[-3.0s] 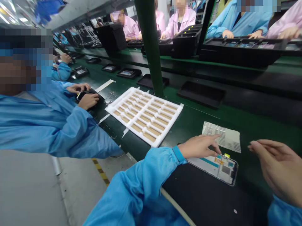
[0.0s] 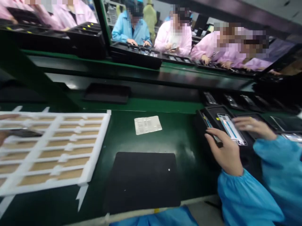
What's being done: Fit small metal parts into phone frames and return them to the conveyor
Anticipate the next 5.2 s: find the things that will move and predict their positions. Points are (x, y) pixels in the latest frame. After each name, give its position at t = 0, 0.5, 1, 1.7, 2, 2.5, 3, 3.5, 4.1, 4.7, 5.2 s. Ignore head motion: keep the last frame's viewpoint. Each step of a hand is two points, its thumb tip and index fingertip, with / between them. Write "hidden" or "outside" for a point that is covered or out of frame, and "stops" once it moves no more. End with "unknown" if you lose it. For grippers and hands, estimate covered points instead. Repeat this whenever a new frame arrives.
silver phone frame with blue strips: (231, 129) (231, 125) (192, 153) (148, 153) (146, 157) (146, 157) (146, 156) (147, 155) (146, 156) (146, 157) (153, 159)
shallow black plastic tray: (229, 130) (229, 130) (229, 130) (171, 91) (145, 94) (141, 94) stops
right hand: (208, 135)/(207, 131) (223, 127)/(235, 124) (193, 165)/(198, 144) (173, 106)/(174, 106) (154, 103)/(151, 102) (159, 124)/(159, 125) (159, 122)/(157, 122) (158, 121)/(159, 123) (158, 126)/(158, 126) (165, 119)/(166, 121) (168, 143)/(167, 137)

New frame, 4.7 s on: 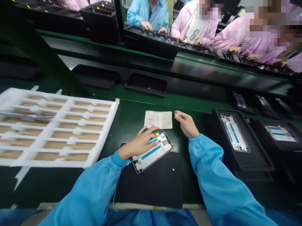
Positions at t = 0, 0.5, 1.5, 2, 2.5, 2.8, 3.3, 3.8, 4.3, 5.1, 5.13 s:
silver phone frame with blue strips: (151, 153) (157, 155) (162, 165) (162, 166) (158, 162) (152, 147) (151, 147) (152, 148) (152, 161) (148, 164) (149, 164)
left hand: (160, 143)/(159, 143) (161, 153)/(159, 153) (162, 165)/(164, 163) (163, 166)/(165, 166) (160, 153)/(165, 153) (158, 136)/(160, 136) (157, 137)/(158, 138) (155, 143)/(159, 141) (146, 161)/(150, 158) (144, 165)/(149, 163) (144, 166)/(149, 163)
right hand: (175, 115)/(174, 117) (177, 142)/(176, 135) (175, 163)/(175, 162) (179, 166)/(168, 164) (174, 132)/(172, 133) (165, 122)/(164, 124) (165, 122)/(165, 124) (171, 127)/(176, 125) (158, 160)/(154, 158) (159, 170)/(152, 164) (159, 171)/(152, 165)

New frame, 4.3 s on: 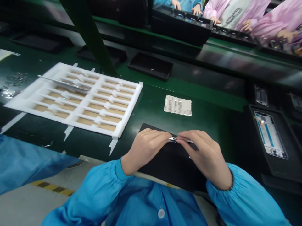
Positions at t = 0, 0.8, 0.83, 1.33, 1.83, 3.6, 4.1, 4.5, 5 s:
silver phone frame with blue strips: (174, 139) (167, 142) (167, 142) (172, 141) (172, 142) (42, 112) hidden hidden hidden
silver phone frame with blue strips: (270, 134) (270, 134) (270, 134) (270, 134) (270, 134) hidden hidden (290, 137) outside
left hand: (168, 139)/(171, 137) (166, 142)/(170, 142) (166, 143)/(170, 142) (166, 145)/(173, 143) (168, 148)/(172, 145) (16, 112)/(21, 107) unknown
right hand: (180, 140)/(178, 137) (179, 150)/(174, 143) (179, 151)/(174, 143) stops

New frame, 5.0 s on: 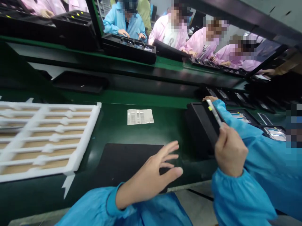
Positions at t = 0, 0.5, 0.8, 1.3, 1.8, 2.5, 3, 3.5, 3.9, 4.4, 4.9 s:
silver phone frame with blue strips: (216, 116) (143, 134) (141, 140) (139, 144) (139, 145) (138, 145) (139, 145) (141, 155) (144, 155) (146, 153) (143, 150)
shallow black plastic tray: (211, 126) (212, 124) (190, 110) (122, 85) (118, 86) stops
left hand: (181, 169)/(177, 141) (144, 126)/(144, 121) (144, 132)/(145, 133) (143, 135)/(144, 136) (143, 137)/(143, 137) (144, 137)/(142, 139) (144, 139)/(142, 137) (146, 155)/(149, 152) (146, 157)/(149, 154) (147, 154)/(149, 152) (143, 144)/(147, 142)
right hand: (219, 130)/(218, 123) (201, 130)/(208, 128) (187, 120)/(191, 118) (140, 98)/(138, 97) (150, 117)/(150, 119) (158, 108)/(157, 113) (154, 126)/(154, 125) (156, 149)/(151, 143) (154, 153)/(152, 150) (158, 152)/(155, 153) (155, 130)/(153, 129)

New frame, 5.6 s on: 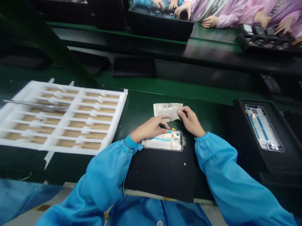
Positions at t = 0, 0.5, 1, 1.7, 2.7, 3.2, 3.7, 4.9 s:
silver phone frame with blue strips: (162, 140) (168, 148) (165, 162) (164, 164) (38, 162) (1, 145) hidden hidden
silver phone frame with blue strips: (263, 127) (263, 127) (263, 127) (263, 127) hidden hidden (262, 125) (172, 134)
shallow black plastic tray: (270, 134) (270, 134) (270, 134) (270, 134) (270, 134) (270, 134) (270, 134) (255, 96)
left hand: (168, 130)/(170, 130) (167, 145)/(173, 143) (161, 161)/(164, 159) (159, 164)/(163, 163) (10, 164)/(30, 155) outside (132, 157)/(146, 155) (175, 128)/(175, 127)
right hand: (179, 111)/(179, 114) (182, 139)/(185, 136) (170, 162)/(167, 164) (174, 169)/(168, 164) unknown

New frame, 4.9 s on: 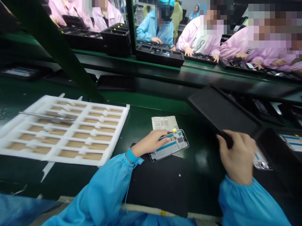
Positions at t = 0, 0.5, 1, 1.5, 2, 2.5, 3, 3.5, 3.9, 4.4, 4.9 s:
silver phone frame with blue strips: (168, 145) (161, 152) (167, 156) (167, 157) (164, 162) (168, 165) (169, 165) (164, 160) (156, 151) stops
shallow black plastic tray: (224, 115) (158, 92) (159, 98) stops
left hand: (171, 139)/(171, 139) (166, 146)/(167, 146) (172, 150)/(167, 152) (171, 152)/(167, 153) (164, 162)/(162, 163) (170, 168)/(172, 168) (172, 167)/(173, 166) (166, 153)/(171, 153) (163, 143)/(164, 143) (163, 143)/(164, 143) (161, 145)/(164, 144)
right hand: (219, 135)/(220, 129) (170, 107)/(167, 106) (174, 131)/(172, 134) (183, 120)/(182, 124) (184, 159)/(179, 153) (182, 166)/(181, 163) (185, 169)/(177, 167) (177, 139)/(175, 140) (170, 132)/(169, 134) (172, 131)/(171, 134) (180, 129)/(182, 129)

